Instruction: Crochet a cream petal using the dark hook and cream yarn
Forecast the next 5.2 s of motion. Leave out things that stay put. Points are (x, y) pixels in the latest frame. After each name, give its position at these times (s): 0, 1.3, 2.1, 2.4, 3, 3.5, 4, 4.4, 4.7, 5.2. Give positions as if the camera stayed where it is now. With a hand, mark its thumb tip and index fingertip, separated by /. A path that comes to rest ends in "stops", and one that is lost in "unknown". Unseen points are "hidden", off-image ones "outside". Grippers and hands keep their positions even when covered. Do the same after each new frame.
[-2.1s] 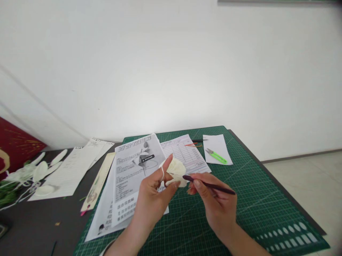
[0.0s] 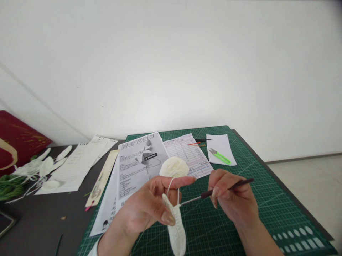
dark crochet hook: (218, 191) (201, 172) (207, 177) (207, 179) stops
cream crocheted petal: (176, 229) (193, 185) (196, 188) (196, 193) (197, 191) (197, 195) stops
left hand: (172, 223)/(192, 184) (188, 181)/(187, 165) (196, 191)/(189, 163) (193, 197)/(190, 165) (197, 194)/(191, 164) (196, 198)/(191, 167) (196, 193)/(189, 164) stops
right hand: (224, 193)/(218, 195) (198, 170)/(195, 173) (199, 180)/(196, 180) (200, 183)/(198, 183) (200, 184)/(198, 183) (202, 184)/(199, 184) (202, 182)/(199, 182) (201, 182)/(199, 183) stops

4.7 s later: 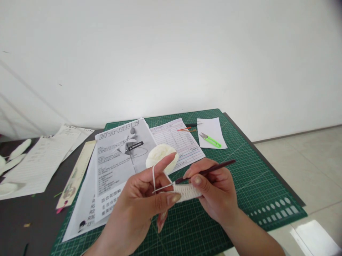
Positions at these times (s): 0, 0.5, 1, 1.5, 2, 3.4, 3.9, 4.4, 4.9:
dark crochet hook: (198, 174) (198, 174) (200, 174) (200, 173) (198, 173) (194, 171) (190, 168) (185, 167) (186, 168)
cream crocheted petal: (185, 192) (186, 192) (187, 191) (186, 189) (186, 189) (186, 190) (179, 187) stops
left hand: (181, 191)/(175, 157) (182, 192)/(177, 157) (183, 190)/(177, 157) (183, 187)/(177, 155) (183, 187)/(175, 155) (180, 186)/(174, 158) (174, 177)/(173, 160) (170, 177)/(170, 168) (173, 180)/(170, 169)
right hand: (192, 179)/(190, 177) (192, 178)/(190, 177) (192, 179)/(191, 177) (191, 178)/(190, 174) (191, 178)/(190, 174) (197, 171)/(183, 172) (188, 180)/(177, 166) (192, 186)/(183, 147) (187, 187)/(184, 146)

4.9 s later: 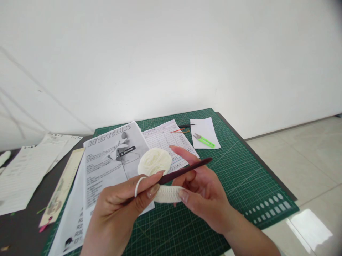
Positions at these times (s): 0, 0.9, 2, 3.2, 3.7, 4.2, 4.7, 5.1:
dark crochet hook: (175, 174) (179, 175) (180, 177) (182, 178) stops
left hand: (161, 188)/(159, 176) (161, 192)/(163, 178) (166, 192)/(167, 179) (165, 193)/(167, 181) (170, 199)/(167, 181) (171, 198)/(168, 182) stops
right hand: (176, 196)/(173, 151) (174, 195)/(173, 152) (172, 199)/(170, 153) stops

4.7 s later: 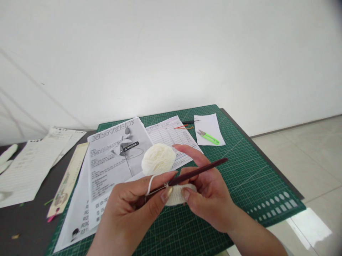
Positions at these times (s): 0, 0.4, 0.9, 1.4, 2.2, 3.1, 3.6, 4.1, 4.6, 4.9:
dark crochet hook: (190, 174) (190, 175) (191, 175) (191, 175) (191, 174) (191, 174) (194, 173) (193, 174) (197, 176) (197, 174)
left hand: (180, 191)/(176, 176) (180, 191)/(176, 176) (180, 191)/(177, 177) (179, 190)/(179, 179) (179, 196)/(176, 176) (180, 196)/(178, 176) (180, 194)/(177, 170) (179, 193)/(175, 170) (174, 190)/(171, 165) (171, 191)/(169, 161)
right hand: (179, 197)/(177, 149) (181, 195)/(177, 150) (179, 199)/(176, 150) (178, 199)/(175, 149) (177, 199)/(177, 147) (176, 198)/(176, 147) (195, 170)/(178, 153) (194, 174)/(179, 162) (182, 186)/(181, 180) (185, 184)/(184, 180)

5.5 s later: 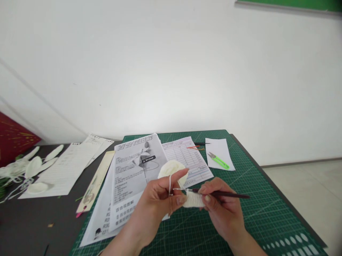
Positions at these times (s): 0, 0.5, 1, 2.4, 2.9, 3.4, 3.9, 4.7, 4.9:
dark crochet hook: (215, 193) (217, 196) (212, 197) (207, 191) (207, 191) (206, 190) (204, 182) stops
cream crocheted petal: (194, 200) (192, 197) (189, 199) (188, 194) (187, 193) (187, 193) (190, 196) stops
left hand: (189, 195)/(187, 172) (192, 198)/(186, 170) (189, 202)/(183, 170) (186, 194)/(178, 162) (186, 192)/(177, 161) (186, 191)/(178, 160) (187, 193)/(180, 161) (189, 192)/(183, 164) (190, 194)/(183, 164)
right hand: (204, 196)/(204, 195) (203, 197)/(203, 194) (198, 198)/(197, 197) (195, 193)/(194, 188) (195, 193)/(194, 191) (195, 192)/(192, 186) (199, 182)/(197, 177) stops

